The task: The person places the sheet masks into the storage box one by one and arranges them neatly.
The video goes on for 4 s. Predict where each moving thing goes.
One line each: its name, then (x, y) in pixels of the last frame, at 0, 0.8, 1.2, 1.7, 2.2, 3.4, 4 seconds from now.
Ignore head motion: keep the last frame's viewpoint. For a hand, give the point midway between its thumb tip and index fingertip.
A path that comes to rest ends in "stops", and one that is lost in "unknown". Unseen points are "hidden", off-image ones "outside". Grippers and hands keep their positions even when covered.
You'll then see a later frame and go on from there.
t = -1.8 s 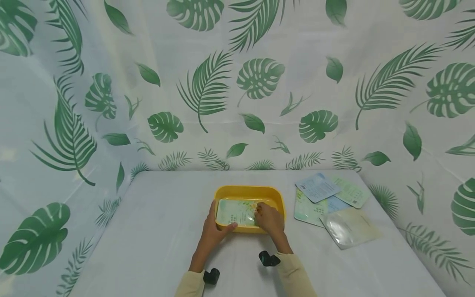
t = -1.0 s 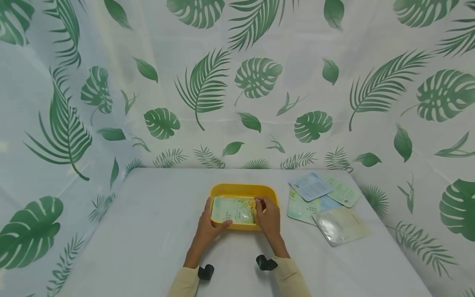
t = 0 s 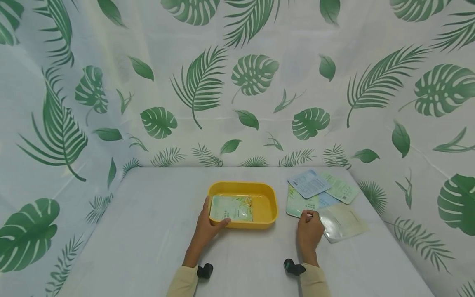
green sheet mask packet with yellow flowers: (301, 202) (301, 202) (302, 202) (297, 201) (298, 201) (318, 208) (319, 215)
right hand: (313, 211) (320, 211) (319, 213) (317, 215) (321, 210) (338, 213) (342, 215)

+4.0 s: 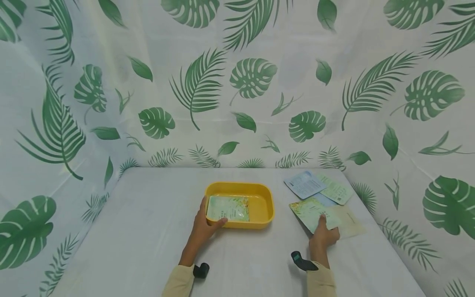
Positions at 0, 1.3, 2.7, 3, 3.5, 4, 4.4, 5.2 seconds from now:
green sheet mask packet with yellow flowers: (315, 215) (305, 207) (246, 204) (244, 205) (239, 207) (235, 208) (233, 209) (231, 209)
right hand: (337, 216) (324, 209) (265, 196) (264, 199) (265, 202) (262, 206) (260, 208) (258, 207)

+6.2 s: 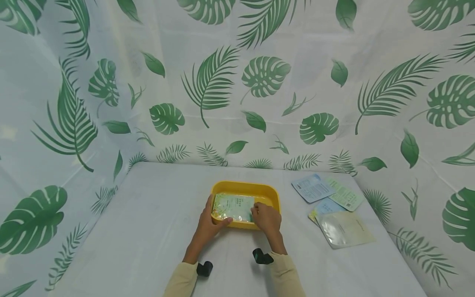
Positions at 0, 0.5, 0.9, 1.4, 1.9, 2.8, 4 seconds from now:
right hand: (261, 207) (262, 207) (262, 208) (262, 209) (262, 208) (264, 204) (307, 205)

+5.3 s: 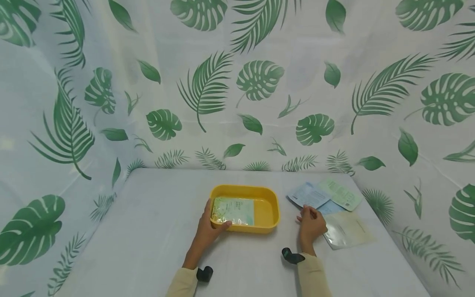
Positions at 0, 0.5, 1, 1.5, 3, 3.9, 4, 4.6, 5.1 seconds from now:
light blue sheet mask packet: (309, 196) (316, 204) (320, 207) (325, 210) (252, 204) (239, 210) (238, 211) (235, 211) (233, 210)
right hand: (315, 205) (334, 216) (342, 222) (345, 220) (274, 197) (262, 206) stops

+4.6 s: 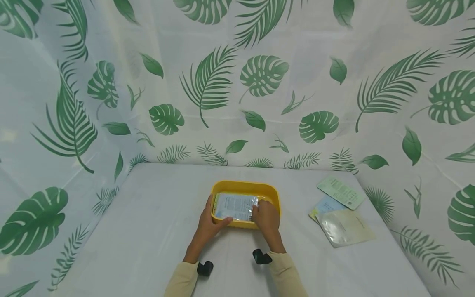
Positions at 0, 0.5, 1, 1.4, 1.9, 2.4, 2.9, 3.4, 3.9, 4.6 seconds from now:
right hand: (263, 207) (262, 205) (263, 206) (263, 205) (263, 205) (263, 205) (268, 198) (327, 202) (353, 208) (359, 207)

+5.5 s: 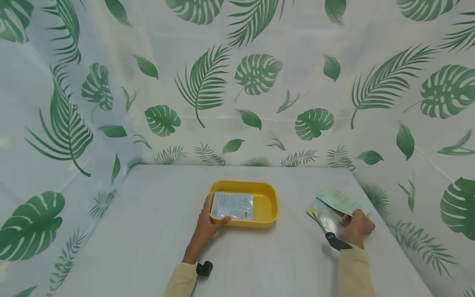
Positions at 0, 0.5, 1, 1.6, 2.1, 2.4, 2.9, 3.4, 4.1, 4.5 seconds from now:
pale green sheet mask packet with printed text: (342, 201) (340, 202) (338, 205) (322, 199) (279, 198) (261, 202) (249, 204) (244, 206) (239, 206) (234, 205)
right hand: (366, 214) (363, 211) (362, 213) (339, 207) (304, 198) (284, 197) (271, 198) (270, 204) (267, 206) (263, 207)

